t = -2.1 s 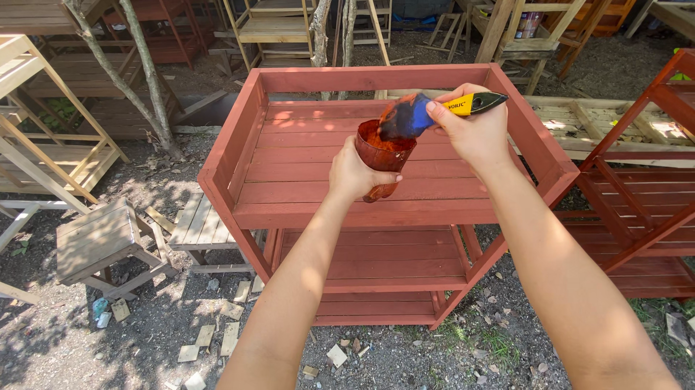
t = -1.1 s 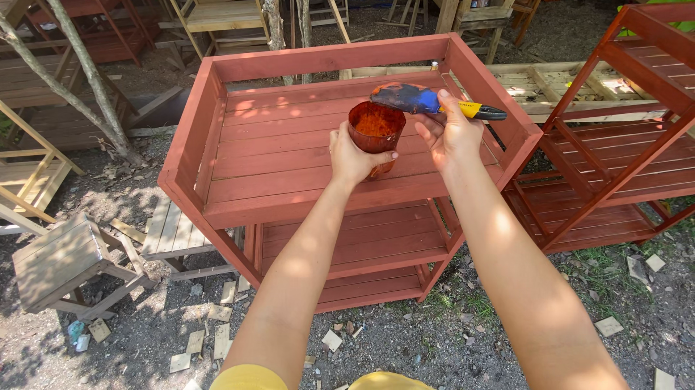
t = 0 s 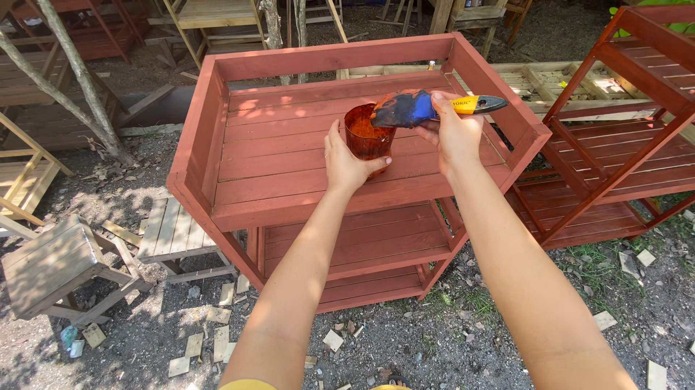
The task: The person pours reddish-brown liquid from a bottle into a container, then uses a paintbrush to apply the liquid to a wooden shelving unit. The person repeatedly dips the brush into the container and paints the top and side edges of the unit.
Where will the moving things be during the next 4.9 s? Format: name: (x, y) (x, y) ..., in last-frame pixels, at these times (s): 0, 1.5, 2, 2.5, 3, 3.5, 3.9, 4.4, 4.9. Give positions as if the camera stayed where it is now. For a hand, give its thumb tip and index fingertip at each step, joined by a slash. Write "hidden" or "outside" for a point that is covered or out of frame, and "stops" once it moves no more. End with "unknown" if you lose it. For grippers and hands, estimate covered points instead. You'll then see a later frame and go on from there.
paintbrush with yellow and blue handle: (434, 108) (542, 104) (527, 115) (538, 120) (523, 114) (510, 110) (511, 109) (510, 108) (517, 119)
left hand: (389, 161)/(334, 119) (432, 146)/(410, 106) (434, 154)/(412, 121) (444, 158)/(425, 123) (432, 154)/(411, 123) (422, 155)/(404, 130) (419, 161)/(401, 133) stops
right hand: (437, 96)/(436, 96) (565, 94)/(550, 87) (546, 101)/(526, 104) (531, 111)/(530, 104) (524, 100)/(512, 103) (502, 106)/(495, 99) (501, 104)/(495, 93) (501, 104)/(496, 92) (513, 114)/(506, 102)

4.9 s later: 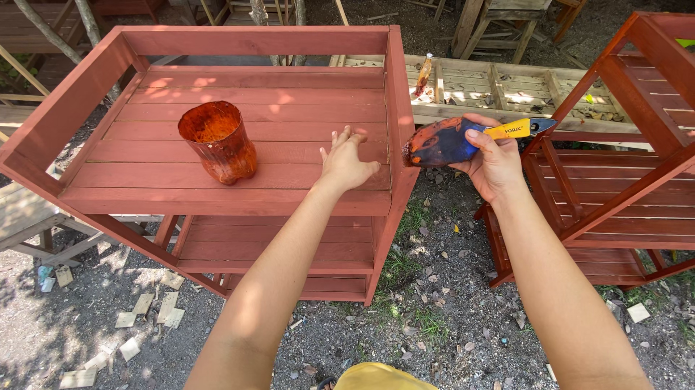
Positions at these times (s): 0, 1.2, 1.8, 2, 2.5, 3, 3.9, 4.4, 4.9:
paintbrush with yellow and blue handle: (476, 138) (462, 132) (445, 97) (444, 122) (467, 113) (465, 116) (451, 91) (454, 116) (457, 122)
left hand: (374, 170)/(363, 137) (373, 167)/(360, 136) (360, 163)/(343, 132) (357, 169)/(340, 139) (368, 164)/(357, 134) (375, 160)/(363, 130) (366, 145)/(351, 117) (370, 151)/(357, 121) (373, 150)/(361, 119)
right hand: (468, 131)/(468, 116) (455, 127)/(453, 110) (434, 93)/(436, 79) (436, 118)/(430, 103) (463, 106)/(466, 88) (455, 113)/(455, 95) (445, 86)/(444, 69) (449, 112)/(447, 95) (450, 120)/(449, 102)

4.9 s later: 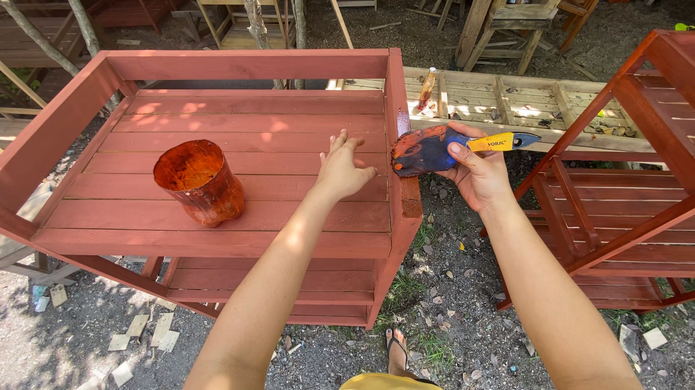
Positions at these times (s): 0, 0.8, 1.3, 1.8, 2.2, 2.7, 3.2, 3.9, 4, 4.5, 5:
paintbrush with yellow and blue handle: (462, 147) (454, 121) (448, 102) (455, 118) (457, 137) (455, 130) (450, 115) (446, 103) (444, 100) (437, 85) (429, 65)
left hand: (373, 173)/(360, 140) (373, 164)/(360, 133) (372, 161)/(359, 132) (369, 164)/(356, 133) (372, 164)/(360, 132) (374, 162)/(361, 132) (372, 155)/(359, 124) (372, 152)/(361, 121) (372, 151)/(361, 120) (369, 145)/(358, 115) (369, 141)/(359, 112)
right hand: (454, 146)/(453, 125) (445, 119)/(447, 100) (437, 99)/(442, 82) (447, 116)/(449, 96) (449, 135)/(449, 116) (444, 129)/(445, 110) (438, 115)/(441, 95) (433, 103)/(439, 83) (431, 100)/(437, 80) (424, 86)/(431, 67) (415, 66)/(424, 47)

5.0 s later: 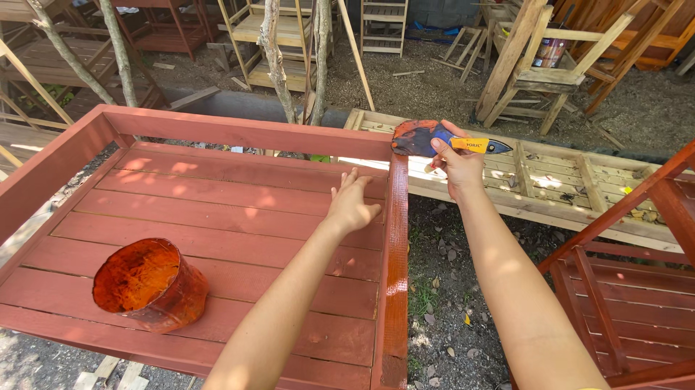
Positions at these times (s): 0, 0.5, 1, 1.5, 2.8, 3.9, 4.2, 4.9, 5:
paintbrush with yellow and blue handle: (447, 142) (443, 125) (446, 134) (448, 127) (478, 157) (497, 285) (502, 261) (457, 266) (446, 266)
left hand: (376, 210)/(369, 178) (378, 201)/(369, 170) (376, 201)/(367, 168) (368, 202)/(358, 170) (378, 209)/(369, 176) (386, 272)/(381, 227) (380, 272)/(375, 230) (336, 265)/(328, 234) (330, 269)/(318, 238)
right hand: (432, 142)/(443, 123) (427, 122)/(442, 107) (430, 134)/(441, 115) (431, 125)/(445, 109) (477, 146)/(482, 145) (484, 275)/(483, 253) (501, 255)/(501, 229) (443, 273)/(443, 243) (433, 276)/(431, 245)

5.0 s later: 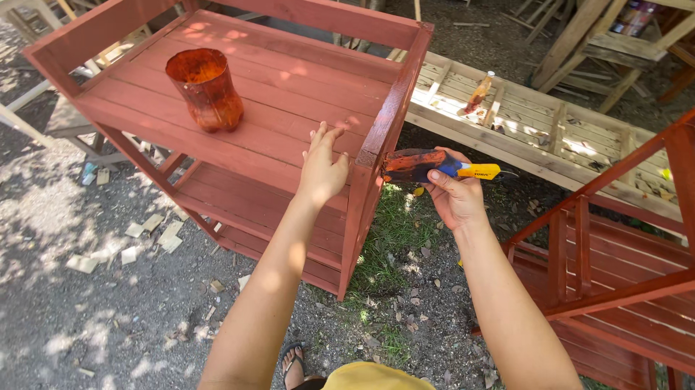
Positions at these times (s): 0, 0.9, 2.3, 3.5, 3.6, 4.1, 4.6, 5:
paintbrush with yellow and blue handle: (447, 168) (431, 175) (376, 149) (381, 149) (376, 149) (371, 170) stops
left hand: (345, 157)/(341, 130) (340, 165)/(338, 137) (283, 177)/(270, 154) (288, 192)/(274, 166) stops
right hand: (433, 173)/(440, 149) (420, 183)/(425, 161) (366, 161)/(363, 136) (371, 161)/(369, 139) (367, 158)/(365, 136) (360, 179)/(356, 158) (360, 183)/(354, 164) (361, 181)/(356, 164)

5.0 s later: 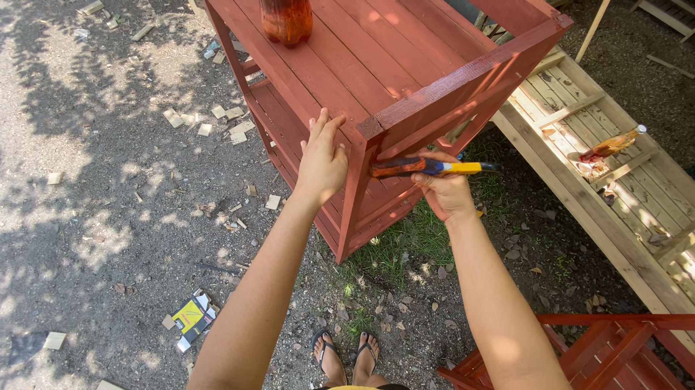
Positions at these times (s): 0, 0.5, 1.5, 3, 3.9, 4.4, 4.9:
paintbrush with yellow and blue handle: (431, 167) (445, 148) (439, 137) (441, 137) (493, 90) (538, 69) (553, 84)
left hand: (338, 149)/(342, 118) (336, 146)/(339, 116) (329, 151)/(331, 121) (332, 168)/(320, 116) (381, 128)/(364, 75) (420, 112)/(405, 58) (443, 102)/(430, 51)
right hand: (415, 174)/(420, 153) (429, 157)/(438, 135) (424, 152)/(431, 128) (418, 143)/(431, 117) (470, 90)/(486, 69) (516, 64)/(534, 48) (533, 73)/(555, 59)

